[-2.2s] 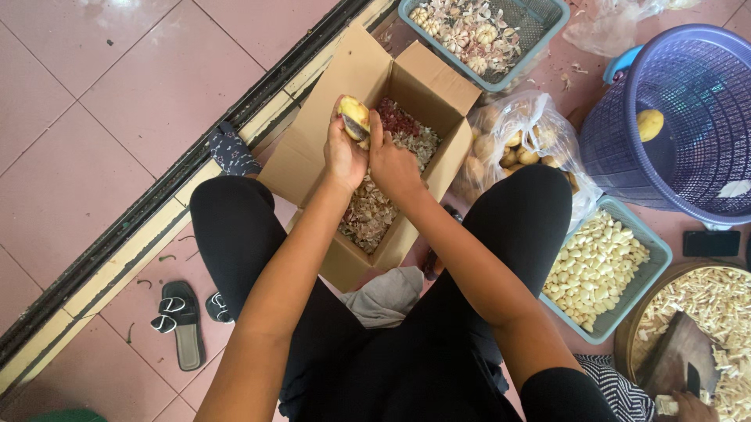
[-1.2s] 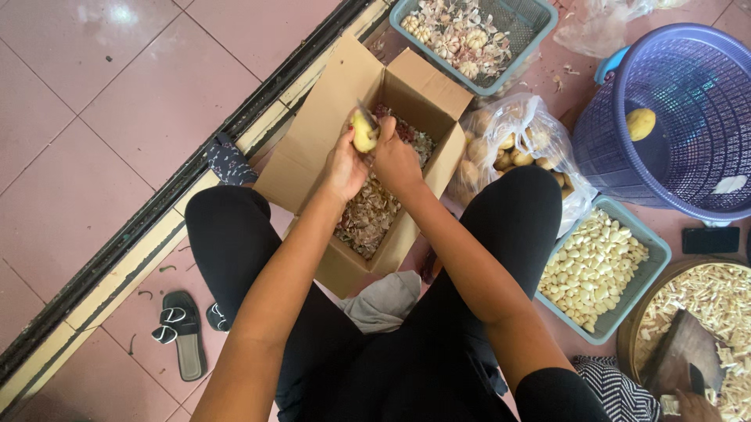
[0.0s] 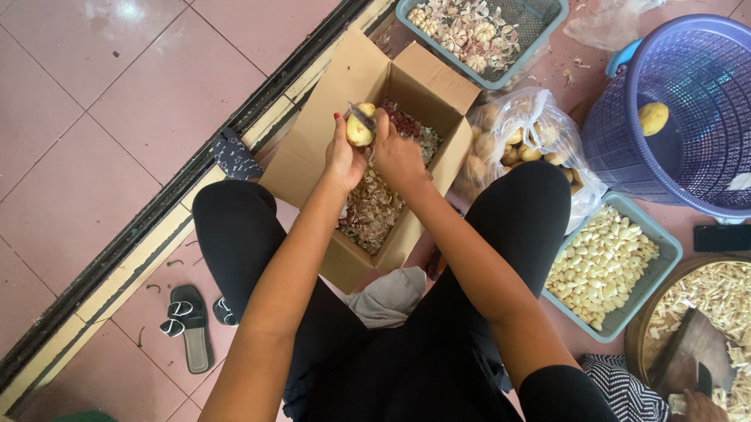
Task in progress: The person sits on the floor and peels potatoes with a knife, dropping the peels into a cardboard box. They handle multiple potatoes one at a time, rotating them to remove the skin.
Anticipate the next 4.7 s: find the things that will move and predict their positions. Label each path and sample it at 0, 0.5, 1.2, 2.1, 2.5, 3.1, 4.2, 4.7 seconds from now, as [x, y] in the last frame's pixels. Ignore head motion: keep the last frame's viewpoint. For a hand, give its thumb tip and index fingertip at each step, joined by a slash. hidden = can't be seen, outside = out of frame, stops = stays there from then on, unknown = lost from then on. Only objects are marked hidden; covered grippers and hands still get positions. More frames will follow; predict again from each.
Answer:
small kitchen knife: [367, 122] [361, 128] [369, 122] [361, 126] [370, 115] [380, 105] [399, 98] [358, 129]
left hand: [334, 112]/[359, 106] [333, 108]/[355, 96] [348, 115]/[368, 106] [337, 113]/[352, 98] [348, 112]/[362, 97] [355, 116]/[367, 103] [353, 116]/[368, 115] [335, 112]/[351, 102]
right hand: [372, 143]/[382, 106] [377, 143]/[378, 99] [385, 139]/[393, 105] [378, 144]/[378, 101] [380, 137]/[388, 96] [384, 133]/[394, 95] [396, 121]/[400, 97] [380, 154]/[375, 103]

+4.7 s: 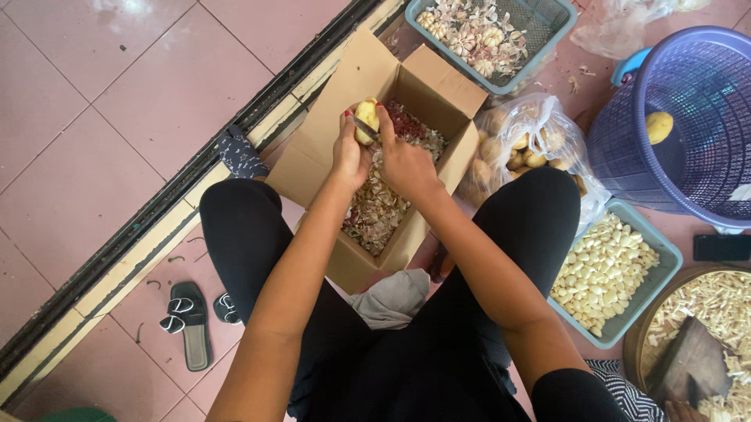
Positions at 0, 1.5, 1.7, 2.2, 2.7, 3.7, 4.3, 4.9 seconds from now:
small kitchen knife: [370, 131] [401, 105] [394, 120] [362, 137] [395, 116] [393, 116] [368, 129] [406, 103]
left hand: [346, 113]/[361, 103] [366, 114]/[373, 116] [347, 110]/[366, 117] [333, 112]/[359, 110] [345, 111]/[368, 116] [350, 116]/[372, 115] [343, 119]/[357, 117] [346, 114]/[364, 118]
right hand: [390, 157]/[387, 105] [410, 137]/[421, 96] [401, 140]/[413, 96] [385, 162]/[378, 110] [401, 144]/[408, 103] [402, 140]/[408, 98] [383, 161]/[383, 107] [411, 128]/[421, 94]

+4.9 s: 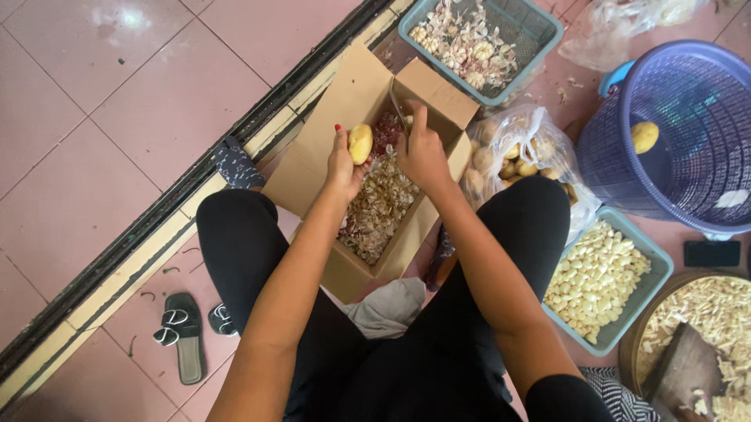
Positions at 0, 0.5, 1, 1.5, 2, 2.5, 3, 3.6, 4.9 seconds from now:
small kitchen knife: [400, 115] [389, 135] [366, 135] [373, 130] [390, 131] [392, 117] [383, 127] [372, 121] [401, 111]
small oval potato: [360, 143] [359, 125] [359, 132] [366, 143] [355, 141] [350, 146] [360, 124] [365, 119] [379, 132]
left hand: [342, 126]/[359, 130] [346, 128]/[339, 110] [345, 128]/[347, 118] [355, 137]/[366, 129] [339, 137]/[349, 124] [334, 142]/[336, 129] [353, 132]/[338, 111] [354, 116]/[357, 102] [377, 145]/[373, 121]
right hand: [405, 139]/[415, 107] [392, 156]/[397, 123] [384, 159]/[387, 116] [388, 153]/[393, 129] [393, 150]/[405, 123] [380, 129]/[396, 100] [375, 135]/[381, 116] [386, 144]/[386, 106] [383, 140]/[393, 115]

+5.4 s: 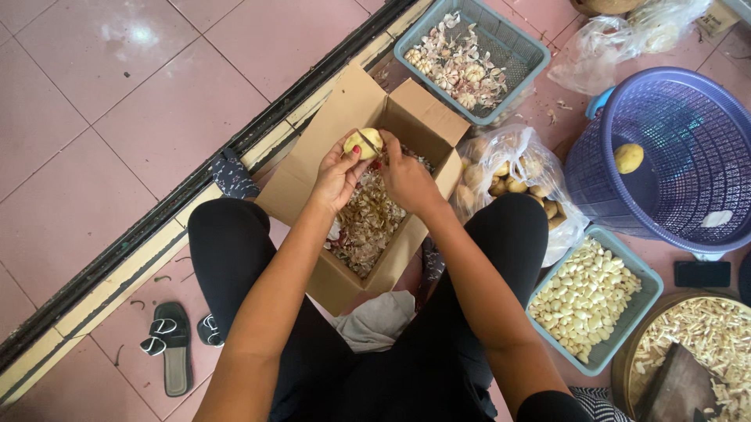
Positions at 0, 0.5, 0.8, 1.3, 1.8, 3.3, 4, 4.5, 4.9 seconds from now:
small kitchen knife: [371, 144] [383, 138] [379, 143] [387, 133] [382, 146] [391, 127] [381, 140] [410, 120] [563, 98]
small oval potato: [364, 144] [366, 150] [358, 141] [370, 150] [363, 147] [347, 157] [350, 170] [373, 138] [502, 104]
left hand: [355, 147]/[357, 132] [366, 156]/[362, 132] [354, 147]/[353, 130] [365, 157]/[364, 135] [363, 158]/[353, 124] [351, 153]/[337, 149] [342, 155]/[354, 170] [369, 126]/[382, 136] [510, 94]/[504, 85]
right hand: [384, 166]/[385, 129] [390, 163]/[392, 138] [389, 164]/[389, 135] [389, 162]/[393, 136] [385, 163]/[385, 133] [396, 157]/[406, 127] [380, 156]/[392, 142] [400, 133]/[417, 117] [537, 100]/[521, 105]

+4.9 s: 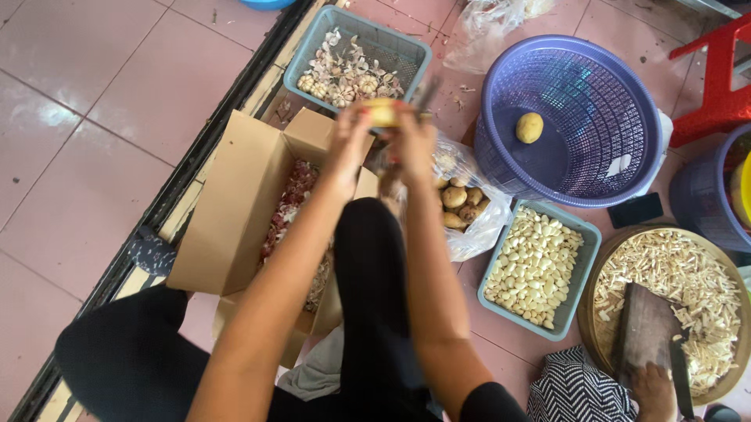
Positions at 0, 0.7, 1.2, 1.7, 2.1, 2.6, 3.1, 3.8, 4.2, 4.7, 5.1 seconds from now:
small kitchen knife: [425, 98] hidden hidden [467, 178] [351, 121] [319, 176] [278, 182] [282, 182] [274, 190] stops
small oval potato: [381, 114] [519, 157] [525, 148] stops
large knobbly potato: hidden hidden [456, 195] [433, 167] [294, 146] [283, 186] [271, 190] stops
left hand: [368, 110]/[367, 100] [398, 153]/[396, 152] [399, 163]/[403, 168] [438, 164]/[408, 141] [282, 153]/[296, 146] [262, 190]/[278, 185] [253, 195]/[260, 190] [251, 196]/[264, 193] [253, 193]/[262, 189] [248, 193]/[263, 184] [252, 194]/[268, 187]
right hand: [400, 107]/[392, 113] [498, 162]/[498, 149] [432, 211]/[432, 186] [423, 193]/[449, 170] [327, 154]/[351, 109] [321, 190]/[332, 170] [287, 206]/[299, 179] [294, 204]/[297, 174] [293, 210]/[289, 172] [294, 210]/[281, 173] [295, 206]/[285, 177]

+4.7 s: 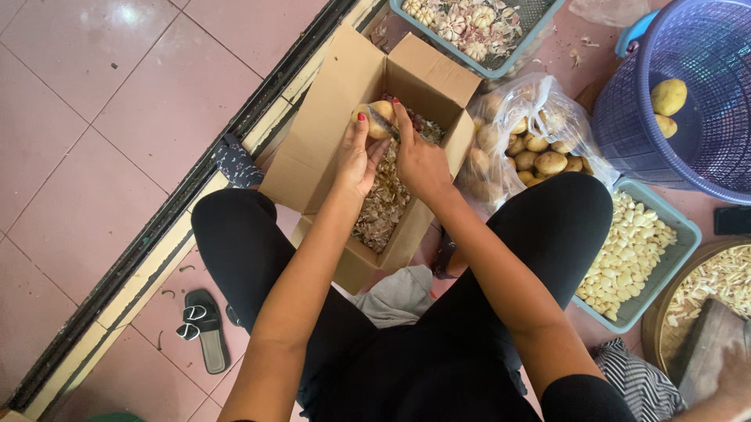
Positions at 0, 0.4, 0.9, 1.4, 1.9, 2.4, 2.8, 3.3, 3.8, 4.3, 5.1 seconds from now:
small kitchen knife: [385, 123] [381, 119] [381, 113] [385, 111] [378, 119] [376, 118] [374, 125] [379, 123] [368, 127] [383, 119] [372, 128]
right hand: [403, 146]/[403, 102] [402, 142]/[401, 108] [403, 132]/[404, 107] [405, 140]/[404, 108] [401, 147]/[399, 108] [399, 145]/[396, 109] [399, 144]/[394, 110] [400, 140]/[401, 118] [397, 148]/[391, 108] [399, 141]/[402, 110] [397, 151]/[395, 107]

